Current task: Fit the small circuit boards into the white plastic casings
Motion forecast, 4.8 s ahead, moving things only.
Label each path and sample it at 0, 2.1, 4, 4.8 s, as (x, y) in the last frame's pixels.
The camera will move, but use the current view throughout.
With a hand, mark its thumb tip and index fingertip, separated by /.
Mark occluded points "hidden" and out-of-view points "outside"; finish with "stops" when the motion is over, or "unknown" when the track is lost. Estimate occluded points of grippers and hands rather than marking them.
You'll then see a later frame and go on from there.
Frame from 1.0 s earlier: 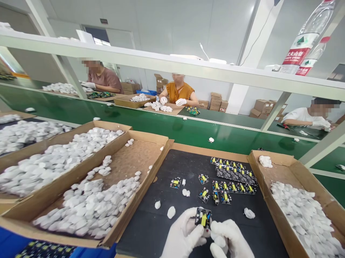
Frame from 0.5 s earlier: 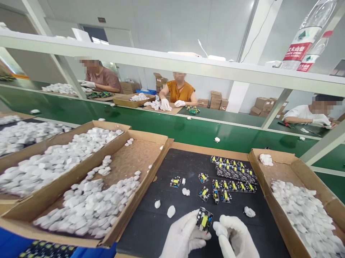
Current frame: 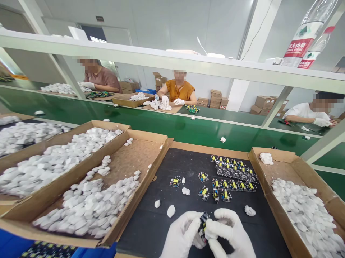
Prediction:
small circuit board with yellow transformer: (204, 225) (203, 242) (199, 245) (201, 250)
white plastic casing: (209, 229) (208, 244) (203, 245) (205, 251)
left hand: (203, 215)/(205, 220) (211, 249)/(211, 225) outside/(204, 227) (202, 250)/(198, 230)
right hand: (215, 236)/(206, 229) (203, 225)/(203, 229) (207, 234)/(203, 252) (199, 230)/(196, 243)

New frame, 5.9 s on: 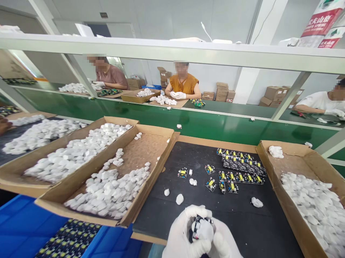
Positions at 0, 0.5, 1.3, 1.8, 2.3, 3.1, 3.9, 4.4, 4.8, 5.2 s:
small circuit board with yellow transformer: (201, 229) (204, 238) (201, 246) (202, 245) (202, 235) (201, 243) (199, 229) (198, 229) (199, 240) (198, 242)
white plastic casing: (205, 229) (208, 237) (204, 249) (205, 245) (204, 236) (202, 245) (198, 235) (196, 235) (202, 242) (202, 243)
left hand: (214, 253)/(208, 216) (208, 236)/(208, 219) outside/(213, 234) outside/(208, 228) (213, 246)/(205, 216) (208, 252)/(204, 226) (201, 228)/(208, 231) (196, 220)/(207, 227) (209, 247)/(210, 223) (210, 251)/(211, 221)
right hand: (211, 229)/(198, 238) (195, 238)/(195, 237) (200, 249)/(193, 237) (196, 252)/(197, 251) (203, 235)/(199, 240) (203, 237)/(197, 245) (200, 238)/(194, 239) (202, 235)/(190, 242) unknown

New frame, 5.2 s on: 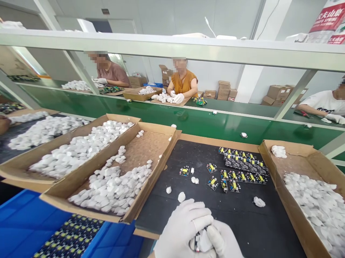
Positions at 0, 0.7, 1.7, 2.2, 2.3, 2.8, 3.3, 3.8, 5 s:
small circuit board with yellow transformer: (201, 240) (204, 242) (203, 198) (234, 130) stops
white plastic casing: (205, 242) (207, 244) (208, 202) hidden hidden hidden hidden hidden hidden
small white plastic casing: (169, 190) (169, 190) hidden hidden hidden hidden (171, 198) (198, 220) (197, 205)
white plastic casing: (259, 202) (259, 202) (259, 202) (259, 202) (259, 202) (258, 202) (237, 212) (212, 221) (220, 207)
left hand: (213, 250)/(213, 220) outside/(216, 229) (186, 189)/(194, 184) (183, 186)/(186, 176) (183, 185)/(186, 177) (170, 197)/(180, 187) (178, 196)/(181, 191) (211, 217)/(209, 215) (203, 205)/(205, 200)
right hand: (203, 224)/(206, 246) (191, 234)/(194, 248) (204, 195)/(198, 191) (233, 133)/(234, 132) (238, 134)/(238, 134) (250, 190)/(253, 193) (235, 205)/(231, 200) (210, 225)/(209, 216) (218, 208)/(215, 201)

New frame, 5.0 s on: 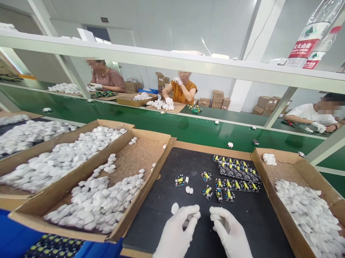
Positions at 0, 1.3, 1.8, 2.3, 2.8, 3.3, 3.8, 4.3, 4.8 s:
small white plastic casing: (191, 217) (198, 216) (192, 221) (192, 225) (191, 226) (191, 230) (199, 237) hidden hidden
white plastic casing: (215, 218) (211, 226) (211, 226) (212, 224) (210, 227) (209, 226) (208, 225) (210, 225) (207, 222)
left hand: (197, 216)/(199, 211) (194, 221)/(199, 216) (192, 221)/(197, 217) (190, 227)/(194, 225) (191, 227)/(198, 225) (194, 234)/(196, 224) (203, 240)/(198, 232) (187, 219)/(192, 215) (194, 225)/(202, 217)
right hand: (213, 219)/(210, 212) (214, 219)/(205, 210) (208, 214)/(204, 216) (218, 223)/(212, 216) (215, 229)/(208, 218) (211, 237)/(203, 222) (211, 234)/(205, 229) (219, 226)/(217, 221) (214, 231)/(207, 223)

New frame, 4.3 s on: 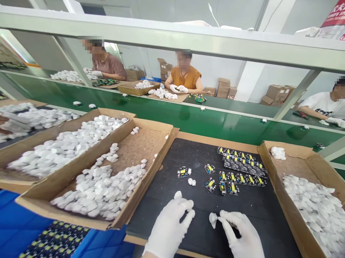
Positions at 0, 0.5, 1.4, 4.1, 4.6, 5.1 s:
white plastic casing: (213, 219) (210, 216) hidden (222, 257) (216, 252) (212, 253)
small circuit board with yellow transformer: (223, 188) (223, 188) (223, 188) (212, 248) (207, 249) (206, 251)
left hand: (189, 211)/(194, 207) (197, 218)/(205, 210) (219, 229)/(222, 221) (206, 229)/(202, 226) unknown
right hand: (222, 219)/(220, 214) (216, 223)/(210, 215) (223, 234)/(215, 212) (220, 220)/(209, 214) (208, 209)/(206, 221) (211, 230)/(199, 219)

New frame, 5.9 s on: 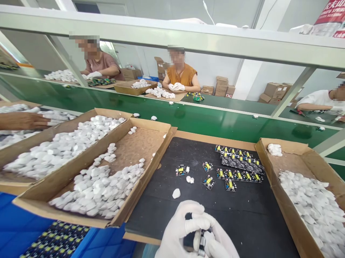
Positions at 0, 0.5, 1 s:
white plastic casing: (209, 242) (206, 236) (208, 239)
left hand: outside/(206, 225) (211, 253)/(211, 218) outside/(208, 223)

